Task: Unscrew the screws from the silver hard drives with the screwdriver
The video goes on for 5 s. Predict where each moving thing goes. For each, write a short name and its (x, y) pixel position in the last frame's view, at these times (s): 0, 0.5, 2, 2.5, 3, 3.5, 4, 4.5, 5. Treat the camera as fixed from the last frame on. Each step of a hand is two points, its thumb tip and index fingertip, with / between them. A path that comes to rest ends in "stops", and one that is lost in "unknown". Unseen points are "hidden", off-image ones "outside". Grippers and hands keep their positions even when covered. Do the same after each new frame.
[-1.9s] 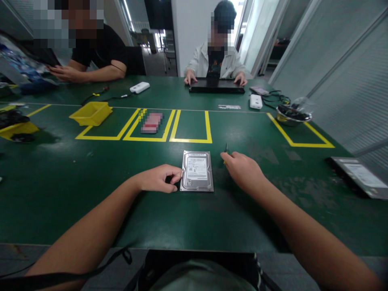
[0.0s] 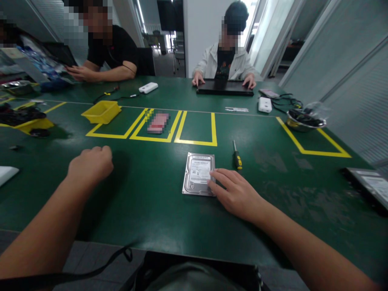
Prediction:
left hand: (113, 157)/(109, 159) (93, 160)/(89, 157) (86, 159)/(81, 156) (84, 158)/(75, 152) (101, 138)/(103, 136) (179, 149)/(177, 152) (209, 164)/(210, 166) (209, 169)/(217, 170) (210, 177)/(213, 177)
right hand: (216, 191)/(209, 184) (216, 190)/(210, 182) (218, 189)/(212, 182) (219, 190)/(213, 182) (221, 190)/(217, 178) (218, 199)/(211, 178) stops

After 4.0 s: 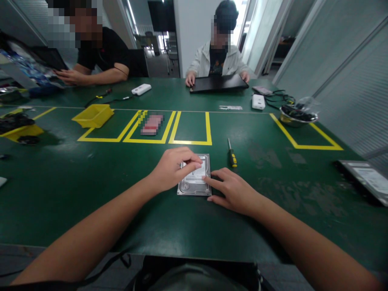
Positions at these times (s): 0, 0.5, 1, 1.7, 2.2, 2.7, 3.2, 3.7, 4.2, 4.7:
left hand: (200, 164)/(201, 166) (200, 168)/(208, 169) (202, 177)/(205, 177) (200, 187)/(205, 187) (201, 190)/(204, 193) (207, 193)/(210, 196) (211, 195)/(212, 197) (212, 195)/(210, 195) (213, 197)/(211, 196) (214, 197)/(209, 197)
right hand: (210, 197)/(203, 179) (211, 198)/(203, 179) (210, 197)/(202, 179) (209, 199)/(202, 182) (209, 200)/(203, 183) (212, 202)/(206, 186) (212, 202)/(208, 186) (213, 202)/(205, 171) (213, 202)/(205, 174) (213, 199)/(204, 177)

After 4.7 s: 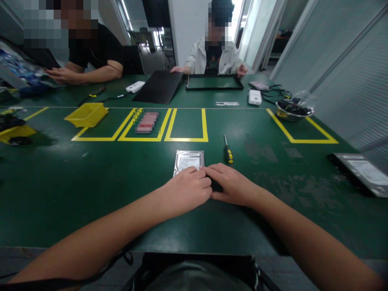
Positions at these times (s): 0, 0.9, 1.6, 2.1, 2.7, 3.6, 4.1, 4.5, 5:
right hand: (208, 194)/(199, 173) (207, 198)/(199, 172) (207, 197)/(199, 173) (208, 196)/(200, 175) (207, 197)/(199, 174) (208, 197)/(199, 173) (210, 201)/(202, 170) (223, 161)/(224, 152) (225, 158)/(223, 153)

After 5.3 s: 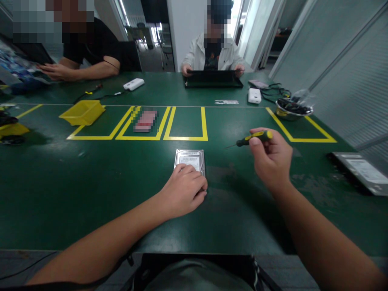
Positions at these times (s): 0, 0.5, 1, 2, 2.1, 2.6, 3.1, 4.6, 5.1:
yellow and black screwdriver: (253, 139) (233, 164) (227, 167) hidden hidden (209, 170) hidden hidden hidden
left hand: (205, 192)/(203, 191) (205, 192)/(203, 191) (205, 192)/(203, 191) (203, 191)/(199, 190) (198, 186)/(195, 186) (194, 182)/(194, 181) (188, 171)/(188, 173) (174, 156)/(172, 158) (173, 158)/(172, 160)
right hand: (253, 139)/(251, 134) (237, 165)/(231, 160) (230, 170)/(226, 164) (217, 189)/(214, 178) (216, 189)/(213, 179) (217, 183)/(213, 173) (222, 185)/(206, 173) (212, 176)/(207, 172) (224, 173)/(202, 177)

